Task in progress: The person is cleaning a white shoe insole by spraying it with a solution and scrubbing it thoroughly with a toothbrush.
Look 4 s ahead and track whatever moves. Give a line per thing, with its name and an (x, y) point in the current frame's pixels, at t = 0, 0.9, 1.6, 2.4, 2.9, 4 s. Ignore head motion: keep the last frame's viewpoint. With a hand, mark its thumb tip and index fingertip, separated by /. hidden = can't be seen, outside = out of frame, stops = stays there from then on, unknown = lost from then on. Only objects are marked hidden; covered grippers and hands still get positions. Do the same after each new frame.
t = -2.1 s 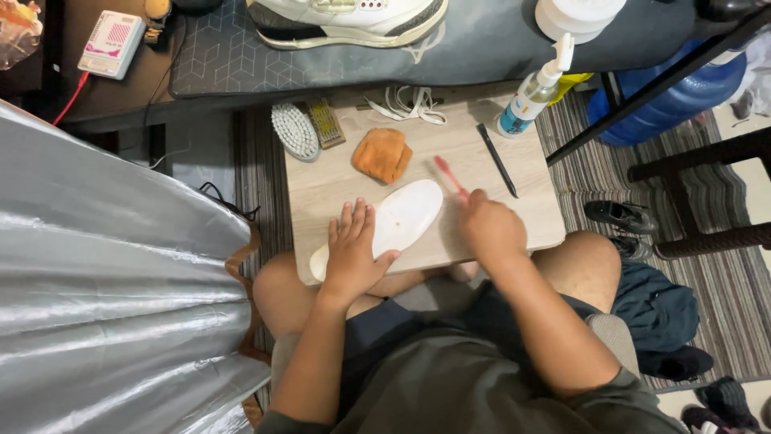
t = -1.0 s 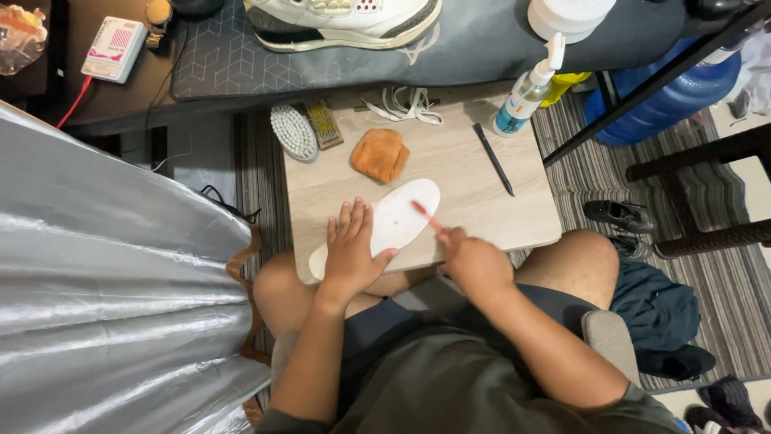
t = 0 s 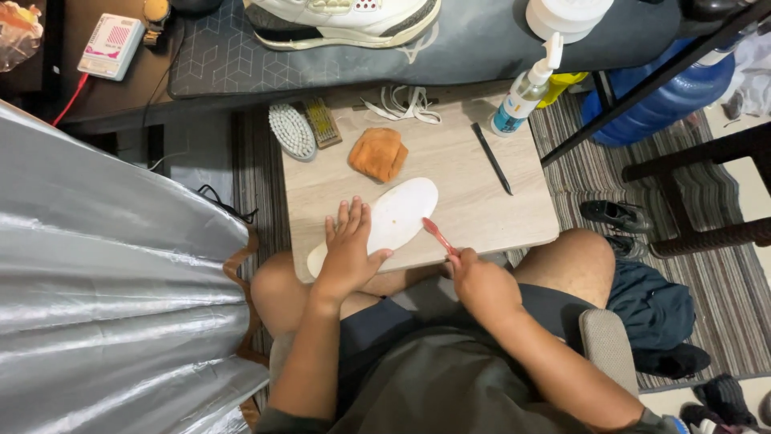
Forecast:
red toothbrush: (452, 252) (422, 274) (418, 275) (429, 267) (457, 236) (417, 274)
right hand: (451, 262)/(469, 265) (424, 284)/(441, 286) (421, 287)/(440, 289) (431, 277)/(451, 288) (458, 244)/(475, 253) (416, 286)/(436, 288)

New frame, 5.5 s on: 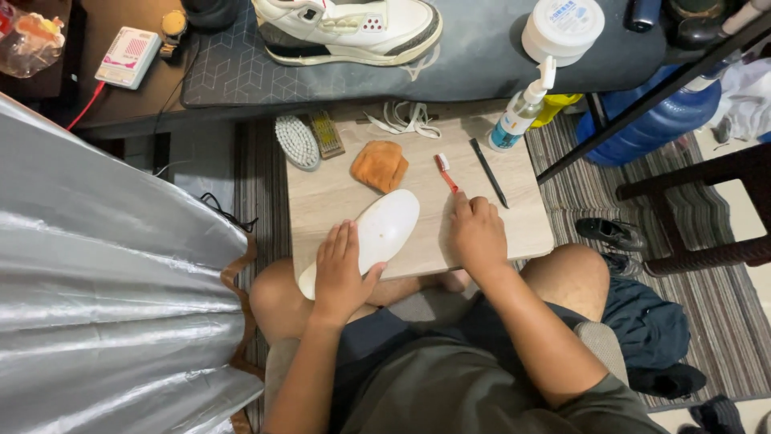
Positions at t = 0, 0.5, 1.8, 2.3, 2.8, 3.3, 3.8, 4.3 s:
clear spray bottle with blue label: (519, 116) (514, 110) (436, 288) (437, 282) (439, 286) (443, 281) (525, 126) (520, 110)
right hand: (453, 218)/(460, 194) (497, 112)/(550, 77) (406, 258)/(404, 240) (401, 255)/(402, 239) (400, 262)/(405, 251) (407, 255)/(408, 237) (528, 110)/(554, 70) (521, 94)/(549, 64)

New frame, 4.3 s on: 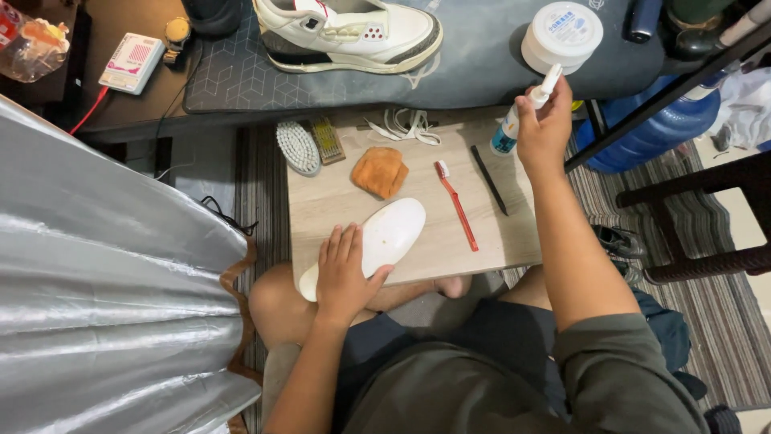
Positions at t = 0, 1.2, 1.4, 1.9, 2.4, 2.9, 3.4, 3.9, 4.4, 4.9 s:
red toothbrush: (458, 205) (458, 213) (425, 242) (416, 242) (399, 257) (399, 247) (403, 240) (397, 247) (397, 253) (407, 230)
right hand: (522, 102)/(550, 73) (467, 236)/(467, 219) (442, 257)/(433, 244) (424, 259)/(418, 242) (409, 269)/(402, 255) (407, 261)/(404, 248) (415, 254)/(409, 239) (412, 260)/(403, 244) (410, 268)/(403, 252) (418, 247)/(411, 228)

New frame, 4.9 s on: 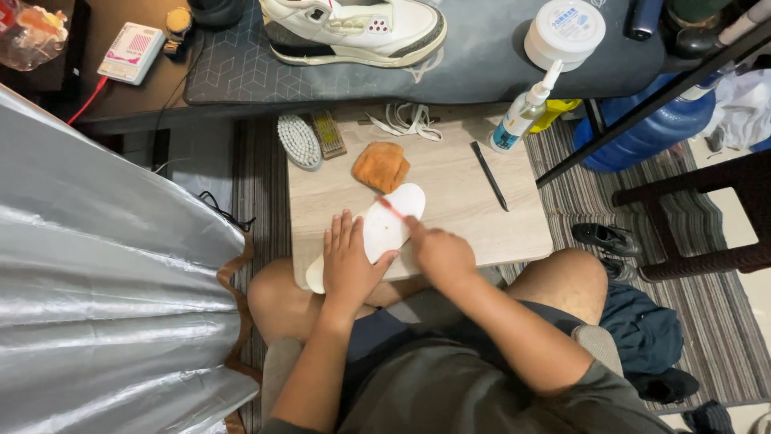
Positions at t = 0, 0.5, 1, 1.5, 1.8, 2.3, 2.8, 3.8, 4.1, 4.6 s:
red toothbrush: (408, 223) (408, 215) (398, 245) (399, 253) (404, 250) (395, 246) (396, 255) (384, 244) (385, 233) (391, 246)
white shoe insole: (370, 237) (371, 237) (370, 238) (388, 240) (391, 249) (392, 242) stops
left hand: (398, 254)/(359, 221) (398, 254)/(360, 220) (395, 254)/(360, 220) (390, 259)/(365, 225) (381, 253)/(373, 230) (376, 245)/(371, 222) stops
right hand: (420, 240)/(412, 221) (419, 228)/(412, 210) (415, 266)/(405, 243) (410, 275)/(398, 246) (412, 270)/(401, 241) (405, 268)/(397, 236) (405, 284)/(399, 246) (394, 267)/(389, 235) (390, 253)/(388, 220) (398, 267)/(394, 233)

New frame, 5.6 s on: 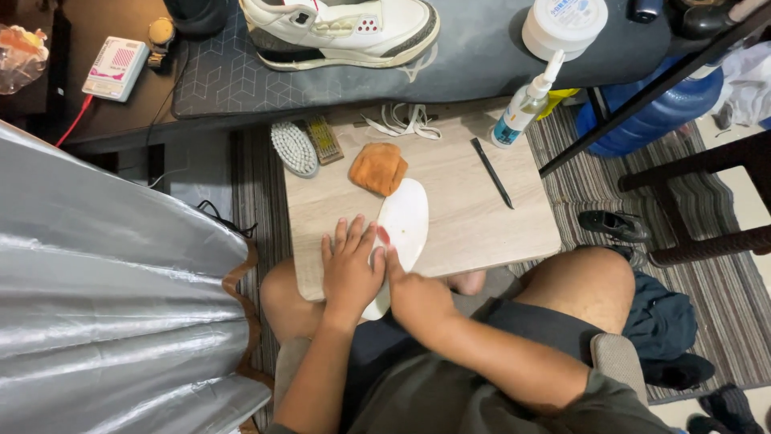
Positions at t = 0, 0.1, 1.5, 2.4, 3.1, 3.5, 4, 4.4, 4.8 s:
red toothbrush: (394, 259) (395, 265) (423, 276) (433, 241) (429, 242) (411, 280) (413, 265) (427, 253) (441, 239)
white shoe insole: (395, 247) (396, 248) (395, 248) (394, 248) (391, 246) (388, 247) (376, 245) stops
left hand: (382, 252)/(374, 226) (382, 251)/(374, 227) (381, 250)/(379, 223) (382, 248)/(379, 224) (381, 247)/(373, 223) (377, 252)/(368, 225) (366, 249)/(366, 225) (381, 246)/(367, 224) (379, 245)/(371, 222)
right hand: (404, 285)/(396, 248) (405, 289)/(397, 252) (431, 304)/(425, 267) (437, 281)/(438, 227) (431, 275)/(432, 229) (421, 307)/(414, 266) (427, 283)/(403, 250) (436, 286)/(427, 243) (450, 283)/(437, 224)

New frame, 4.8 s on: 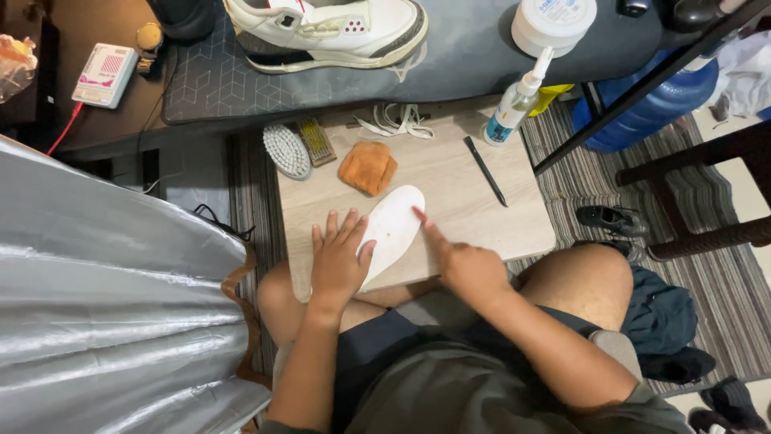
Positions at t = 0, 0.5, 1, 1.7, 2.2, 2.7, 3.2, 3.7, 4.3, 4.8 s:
red toothbrush: (435, 235) (416, 263) (422, 261) (401, 280) (422, 237) (431, 224) (402, 256) (397, 260) (403, 248) (426, 209)
left hand: (374, 243)/(365, 220) (373, 243)/(364, 220) (374, 244)/(367, 220) (373, 242)/(365, 219) (365, 240)/(366, 219) stops
right hand: (445, 279)/(430, 221) (431, 282)/(410, 255) (433, 286)/(417, 252) (415, 302)/(396, 270) (432, 259)/(413, 225) (440, 243)/(422, 209) (413, 271)/(392, 246) (410, 279)/(389, 252) (414, 267)/(394, 239) (433, 229)/(419, 196)

